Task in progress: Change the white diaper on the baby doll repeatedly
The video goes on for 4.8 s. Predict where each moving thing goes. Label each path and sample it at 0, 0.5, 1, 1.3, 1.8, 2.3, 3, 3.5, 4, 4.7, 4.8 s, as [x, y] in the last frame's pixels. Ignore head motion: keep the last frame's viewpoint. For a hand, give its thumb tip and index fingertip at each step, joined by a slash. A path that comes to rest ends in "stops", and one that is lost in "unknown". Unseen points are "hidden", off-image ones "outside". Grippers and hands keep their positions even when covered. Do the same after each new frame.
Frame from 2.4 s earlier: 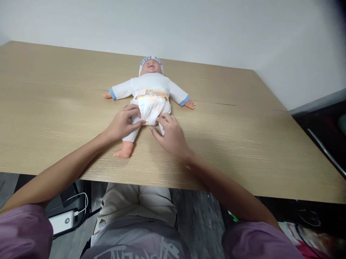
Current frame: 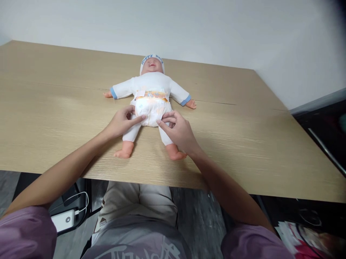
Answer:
baby doll in white outfit: [151, 101] [151, 101] [151, 101] [151, 101] [151, 101] [151, 101] [151, 101] [152, 101] [165, 117] [147, 232] [146, 229]
white diaper with orange print: [151, 109] [152, 109] [152, 109] [153, 109] [152, 108] [152, 108] [152, 107] [153, 107] [169, 126] [162, 233] [160, 227]
right hand: [157, 121]/[163, 119] [156, 119]/[159, 121] [158, 119]/[159, 121] [157, 120]/[158, 122] [156, 119]/[161, 124] [159, 119]/[162, 120] [178, 105]/[177, 108] [172, 97]/[177, 91] [183, 100]/[184, 99] [156, 200]/[151, 186] [155, 196]/[151, 186]

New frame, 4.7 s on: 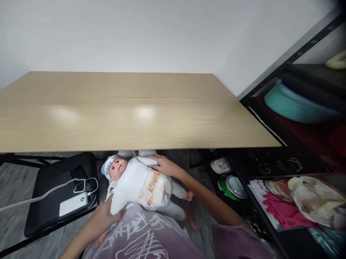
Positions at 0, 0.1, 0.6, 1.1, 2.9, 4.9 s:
baby doll in white outfit: [145, 185] [144, 185] [147, 186] [147, 186] [145, 192] [145, 192]
white diaper with orange print: [157, 190] [156, 188] [157, 185] [156, 184] [146, 156] hidden
left hand: [122, 213]/[124, 198] [122, 212]/[122, 201] [141, 194]/[143, 178] [146, 181]/[147, 182] [164, 201]/[165, 188] unknown
right hand: [150, 166]/[146, 159] [150, 166]/[146, 161] [155, 170]/[155, 172] [154, 163]/[151, 162] [155, 165]/[155, 161] [158, 163]/[152, 156]

